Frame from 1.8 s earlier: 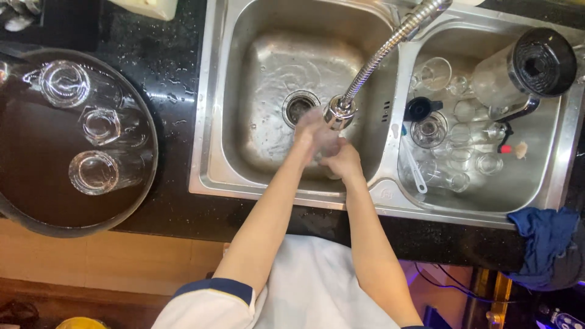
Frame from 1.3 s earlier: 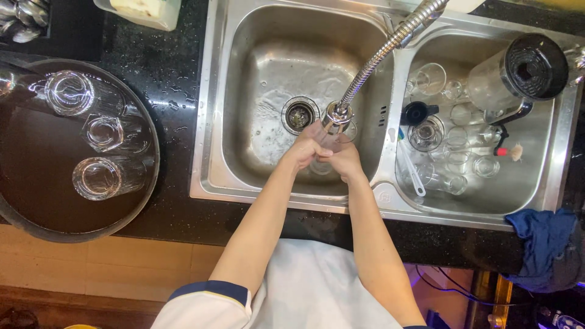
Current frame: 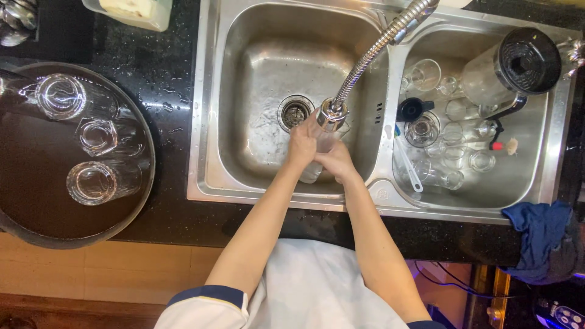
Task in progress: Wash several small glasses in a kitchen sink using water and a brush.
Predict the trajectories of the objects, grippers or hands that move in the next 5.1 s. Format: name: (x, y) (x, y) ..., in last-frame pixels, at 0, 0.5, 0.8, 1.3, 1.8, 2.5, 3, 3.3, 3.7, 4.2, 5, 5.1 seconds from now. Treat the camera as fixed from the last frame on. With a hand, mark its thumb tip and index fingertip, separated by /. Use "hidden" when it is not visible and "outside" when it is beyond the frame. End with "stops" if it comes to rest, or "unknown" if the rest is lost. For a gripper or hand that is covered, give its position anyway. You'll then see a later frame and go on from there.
tall clear drinking glass: (318, 149) (316, 137) (295, 127) (302, 133) (318, 135) (309, 134) (315, 141) (313, 130) (311, 122) (303, 124) (296, 132) (294, 131)
left hand: (310, 129)/(317, 107) (316, 118)/(309, 109) (269, 109)/(284, 111) (276, 115)/(288, 124) (333, 136)/(327, 130) (320, 125)/(305, 124) (321, 121)/(319, 122) (304, 107)/(302, 112) (294, 109)/(313, 115) (302, 124)/(317, 123) (284, 114)/(271, 119) (286, 114)/(274, 116)
right hand: (308, 153)/(316, 145) (310, 150)/(322, 135) (324, 135)/(320, 127) (321, 137)/(325, 123) (309, 164)/(312, 159) (304, 165)/(325, 150) (308, 163)/(310, 147) (306, 160)/(329, 144) (320, 134)/(309, 133) (303, 144)/(307, 129) (318, 133)/(312, 122) (315, 128)/(311, 120)

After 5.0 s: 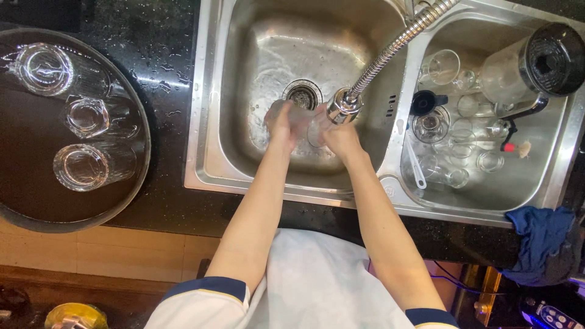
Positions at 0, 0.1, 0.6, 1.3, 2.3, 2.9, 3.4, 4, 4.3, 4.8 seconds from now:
tall clear drinking glass: (302, 122) (299, 121) (299, 121) (297, 118) (290, 107) (295, 106) (300, 110) (300, 120) (301, 119) (312, 124)
left hand: (289, 102)/(274, 106) (291, 102)/(278, 103) (284, 99)/(265, 107) (276, 96)/(287, 101) (289, 101)/(268, 83) (290, 95)/(286, 96) (294, 95)/(303, 104) (294, 105)/(306, 110) (292, 104)/(307, 111) (300, 106)/(312, 108)
right hand: (325, 125)/(319, 114) (323, 120)/(318, 111) (321, 129)/(318, 118) (320, 132)/(313, 132) (331, 126)/(323, 118) (314, 114)/(317, 117) (301, 121)/(307, 122) (301, 131)/(313, 128) (302, 131)/(311, 131) (334, 115)/(331, 113)

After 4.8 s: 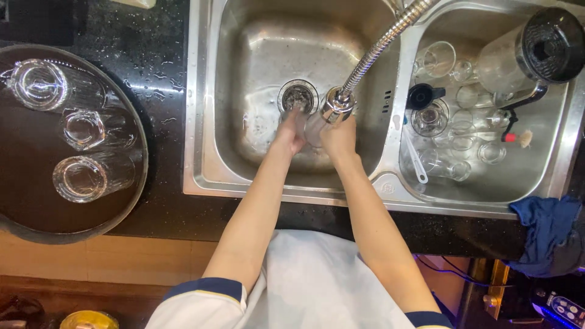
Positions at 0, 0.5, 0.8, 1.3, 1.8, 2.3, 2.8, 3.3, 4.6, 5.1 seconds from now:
tall clear drinking glass: (309, 124) (313, 128) (318, 131) (314, 130) (315, 116) (311, 116) (314, 122) (306, 117) (301, 119) (289, 114)
left hand: (297, 107)/(309, 108) (295, 109)/(279, 111) (306, 104)/(311, 120) (286, 96)/(320, 104) (331, 122)/(322, 117) (320, 106)/(297, 99) (296, 97)/(302, 96) (287, 94)/(304, 102) (294, 103)/(288, 100) (277, 101)/(273, 110)
right hand: (330, 114)/(327, 113) (330, 128)/(322, 120) (348, 112)/(335, 119) (303, 151)/(308, 132) (307, 149)/(322, 129) (304, 152)/(318, 144) (308, 138)/(318, 125) (322, 123)/(316, 130) (295, 144)/(294, 125) (292, 130)/(300, 116)

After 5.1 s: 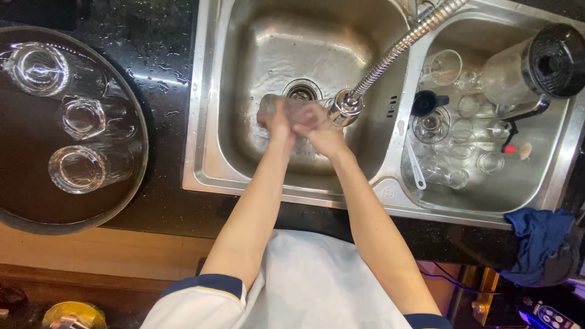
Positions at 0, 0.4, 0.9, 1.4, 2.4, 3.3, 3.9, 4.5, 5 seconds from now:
tall clear drinking glass: (292, 112) (295, 116) (301, 122) (304, 126) (311, 118) (329, 144) (315, 119) (327, 132) (324, 126)
left hand: (280, 98)/(276, 107) (278, 97)/(264, 114) (290, 102)/(293, 104) (291, 104)/(297, 106) (289, 108)/(293, 111) (329, 105)/(335, 110) (287, 95)/(296, 106) (310, 97)/(332, 104) (318, 126)/(318, 123)
right hand: (295, 129)/(304, 115) (320, 107)/(325, 99) (319, 116)/(317, 115) (319, 128)/(313, 105) (322, 138)/(319, 126) (330, 118)/(317, 128) (337, 125)/(332, 113) (322, 146)/(326, 135) (345, 140)/(347, 119)

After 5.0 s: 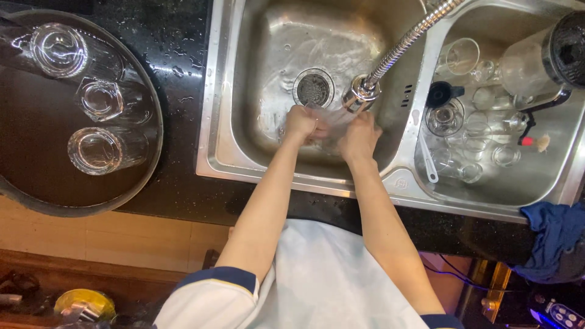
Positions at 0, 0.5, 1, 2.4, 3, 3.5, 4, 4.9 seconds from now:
tall clear drinking glass: (329, 122) (332, 118) (331, 119) (306, 107) (301, 103) (304, 115) (308, 112) (315, 116)
left hand: (323, 122)/(323, 119) (324, 120)/(328, 120) (327, 98)/(338, 123) (318, 96)/(291, 104) (313, 97)/(285, 98) (315, 100)/(298, 109) (303, 93)/(282, 104) (296, 98)/(303, 105)
right hand: (350, 136)/(352, 115) (345, 134)/(352, 119) (321, 129)/(329, 116) (311, 124)/(307, 116) (307, 125)/(300, 114) (308, 129)/(313, 123) (338, 118)/(344, 108) (325, 106)/(318, 99)

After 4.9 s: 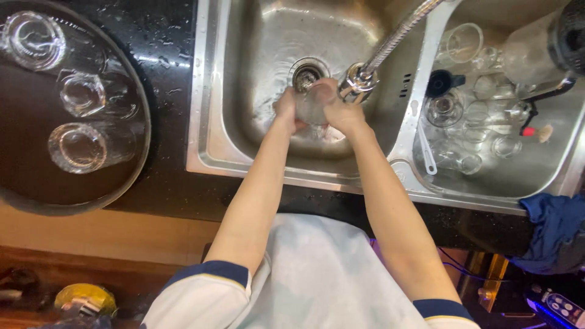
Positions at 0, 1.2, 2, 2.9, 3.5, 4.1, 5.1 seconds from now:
tall clear drinking glass: (313, 106) (325, 105) (328, 108) (321, 116) (329, 108) (330, 111) (321, 108)
left hand: (292, 87)/(300, 94) (320, 96)/(330, 86) (310, 109)/(321, 88) (323, 88)/(332, 102) (334, 129)/(333, 87) (333, 133)/(329, 88) (298, 85)/(311, 91)
right hand: (322, 95)/(315, 89) (335, 129)/(349, 106) (321, 121)/(340, 102) (321, 110)/(311, 122) (315, 137)/(315, 126) (316, 132)/(318, 111) (333, 103)/(325, 94)

